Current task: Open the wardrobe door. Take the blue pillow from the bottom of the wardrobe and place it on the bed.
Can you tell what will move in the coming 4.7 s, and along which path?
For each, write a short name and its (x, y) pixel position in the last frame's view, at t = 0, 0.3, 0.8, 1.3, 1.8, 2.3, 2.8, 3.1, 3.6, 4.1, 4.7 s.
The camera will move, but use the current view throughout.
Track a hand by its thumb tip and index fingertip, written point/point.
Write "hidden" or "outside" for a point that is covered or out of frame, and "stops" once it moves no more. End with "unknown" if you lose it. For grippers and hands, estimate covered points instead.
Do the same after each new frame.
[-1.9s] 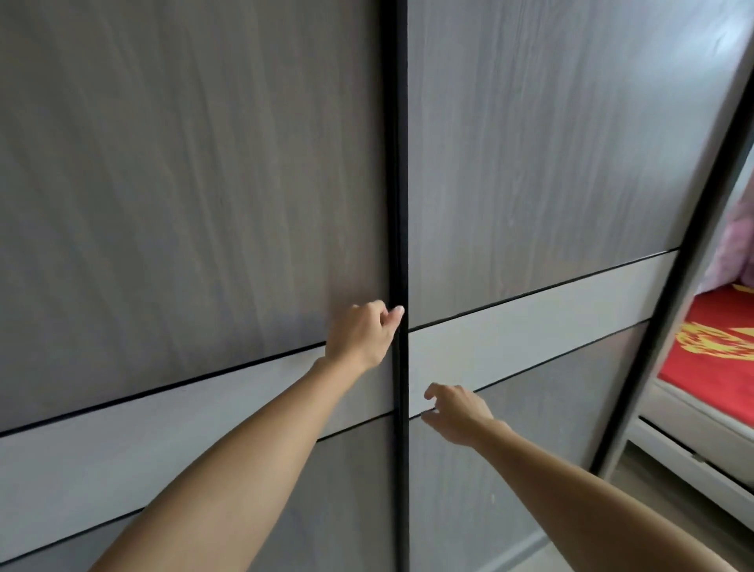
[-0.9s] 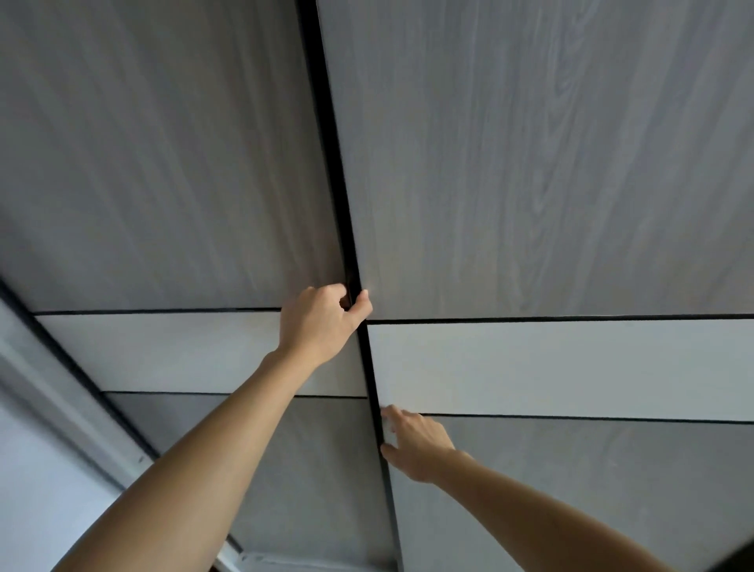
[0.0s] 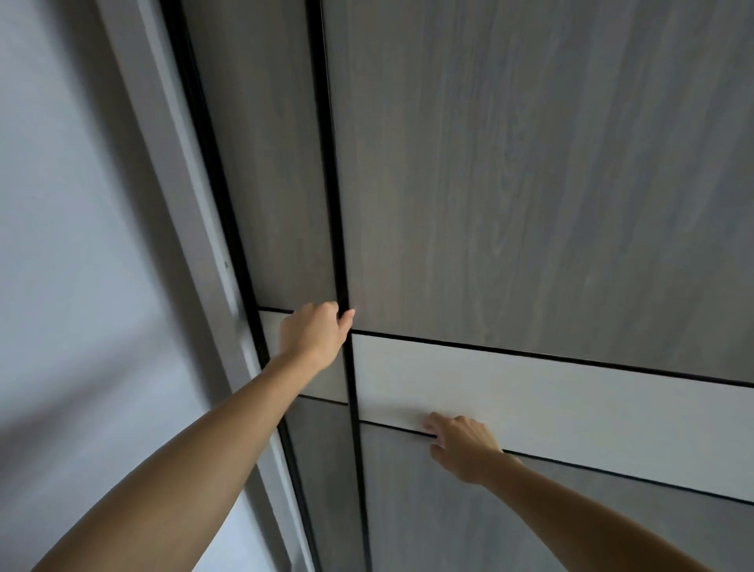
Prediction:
gray sliding wardrobe door with white band: (565, 295) (488, 285) (436, 292) outside stops
left hand: (349, 308)/(329, 333) (287, 331)/(283, 330) (238, 339)/(234, 336) (273, 359)/(268, 358) (635, 553)/(615, 547) outside outside outside outside outside outside
right hand: (433, 444)/(426, 421) (384, 429)/(379, 409) (359, 417)/(362, 412) (397, 441)/(404, 419) outside outside outside outside outside outside outside

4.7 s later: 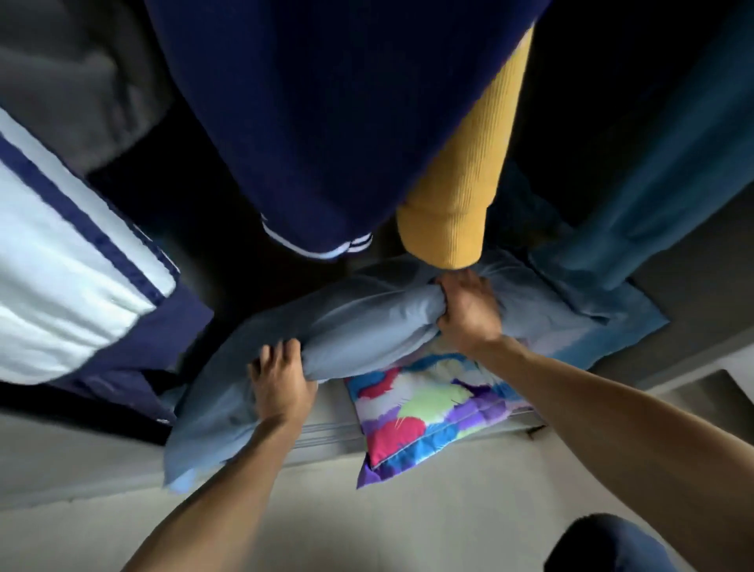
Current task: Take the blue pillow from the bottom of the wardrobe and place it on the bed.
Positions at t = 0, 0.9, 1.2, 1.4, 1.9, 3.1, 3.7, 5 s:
plain blue pillow: (377, 324) hidden hidden hidden hidden hidden outside outside
left hand: (300, 399)/(294, 367) outside unknown
right hand: (443, 318)/(443, 295) outside unknown

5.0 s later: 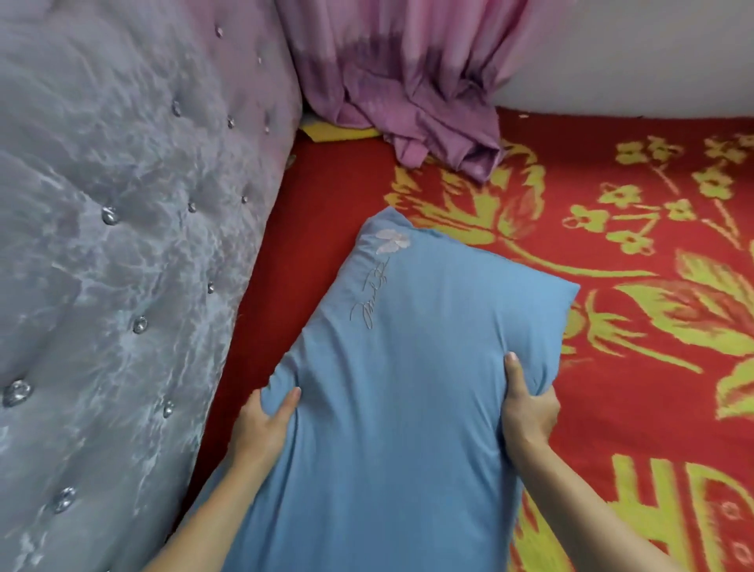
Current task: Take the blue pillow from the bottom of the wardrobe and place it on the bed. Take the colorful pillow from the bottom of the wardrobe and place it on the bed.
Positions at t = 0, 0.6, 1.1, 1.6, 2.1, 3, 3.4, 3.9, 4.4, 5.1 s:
plain blue pillow: (401, 425) (381, 278) (360, 266) (356, 251) (347, 244) (361, 237) stops
left hand: (299, 386)/(277, 395) (310, 252)/(286, 243) (288, 218)/(259, 222) (290, 245)/(259, 232) (273, 367)/(251, 338) outside unknown
right hand: (512, 355)/(533, 372) (456, 242)/(486, 249) (438, 202)/(455, 206) (363, 232)/(376, 205) (394, 326)/(417, 300) outside outside unknown

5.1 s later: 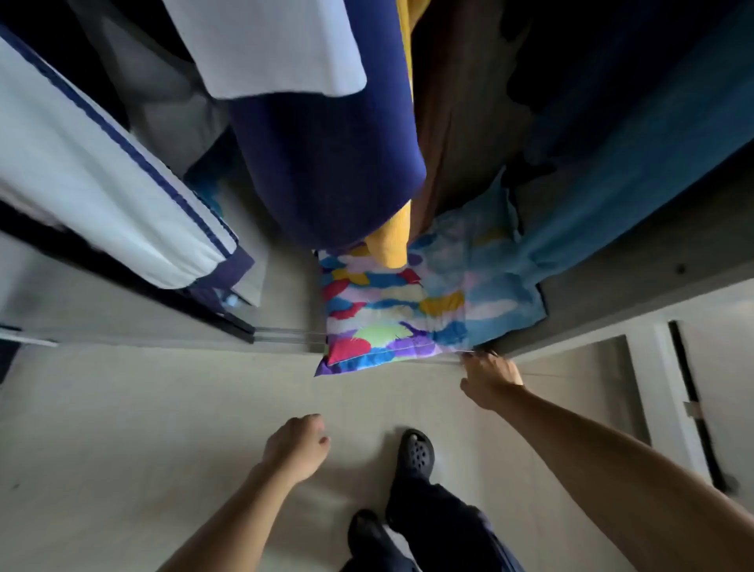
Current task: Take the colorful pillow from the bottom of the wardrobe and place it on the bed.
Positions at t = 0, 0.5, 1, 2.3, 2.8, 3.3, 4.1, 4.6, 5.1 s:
colorful feather-print pillow: (424, 295) (424, 295) (407, 315) outside outside outside outside outside outside
left hand: (328, 435)/(321, 431) (374, 363)/(374, 331) (341, 357)/(345, 347) outside/(701, 551) outside outside outside outside outside
right hand: (468, 377)/(466, 362) (456, 315)/(454, 300) (448, 331)/(448, 322) outside outside outside outside outside outside

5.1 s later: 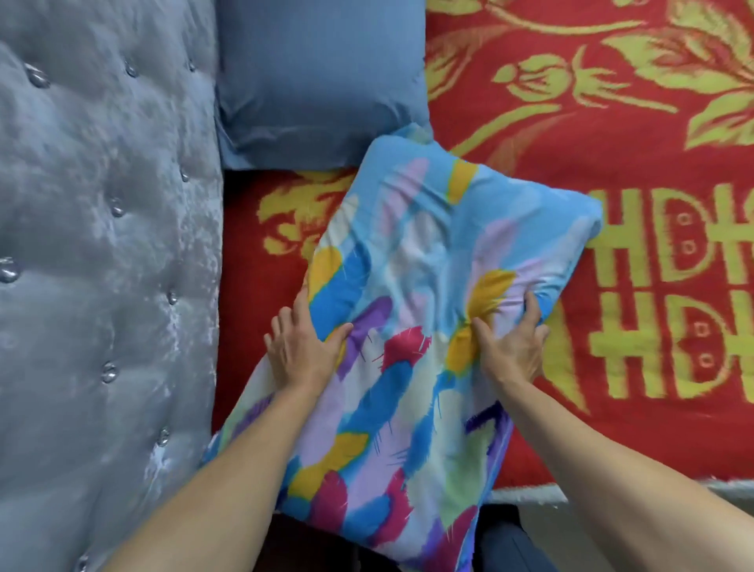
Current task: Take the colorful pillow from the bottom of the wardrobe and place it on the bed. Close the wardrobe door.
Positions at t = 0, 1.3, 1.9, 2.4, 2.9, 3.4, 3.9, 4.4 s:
colorful feather-print pillow: (406, 342) (316, 289) (327, 323) outside stops
left hand: (349, 327)/(302, 294) (283, 276)/(242, 239) (302, 428)/(289, 401) (353, 568)/(338, 543) outside outside unknown
right hand: (474, 318)/(529, 294) (375, 232)/(389, 182) (395, 367)/(392, 329) (455, 469)/(417, 441) outside outside unknown

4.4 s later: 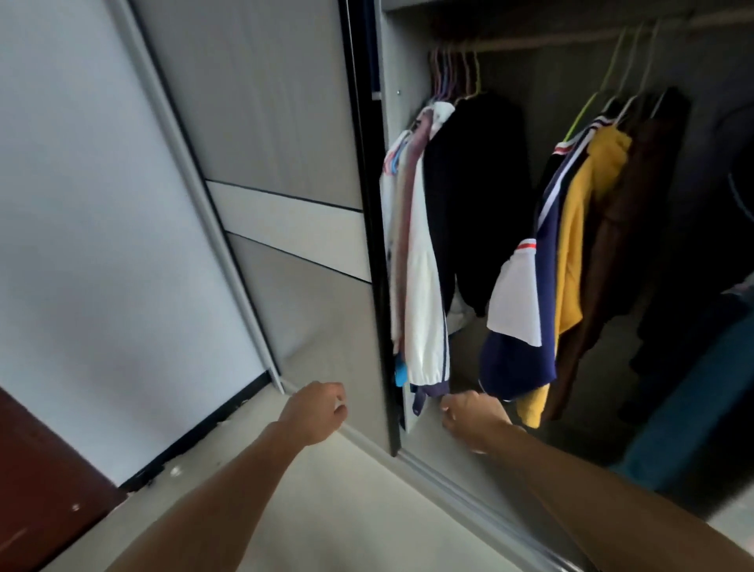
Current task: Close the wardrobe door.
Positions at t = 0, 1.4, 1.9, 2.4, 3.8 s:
gray sliding wardrobe door with white band: (283, 177) (304, 145) (346, 143) (403, 138) (590, 125)
left hand: (344, 403)/(344, 400) (383, 165)/(374, 172) (453, 186)/(457, 184) (480, 193)/(500, 163) (723, 211)/outside
right hand: (446, 410)/(445, 411) (389, 270)/(398, 278) (456, 279)/(466, 302) (498, 304)/(533, 301) (673, 374)/outside

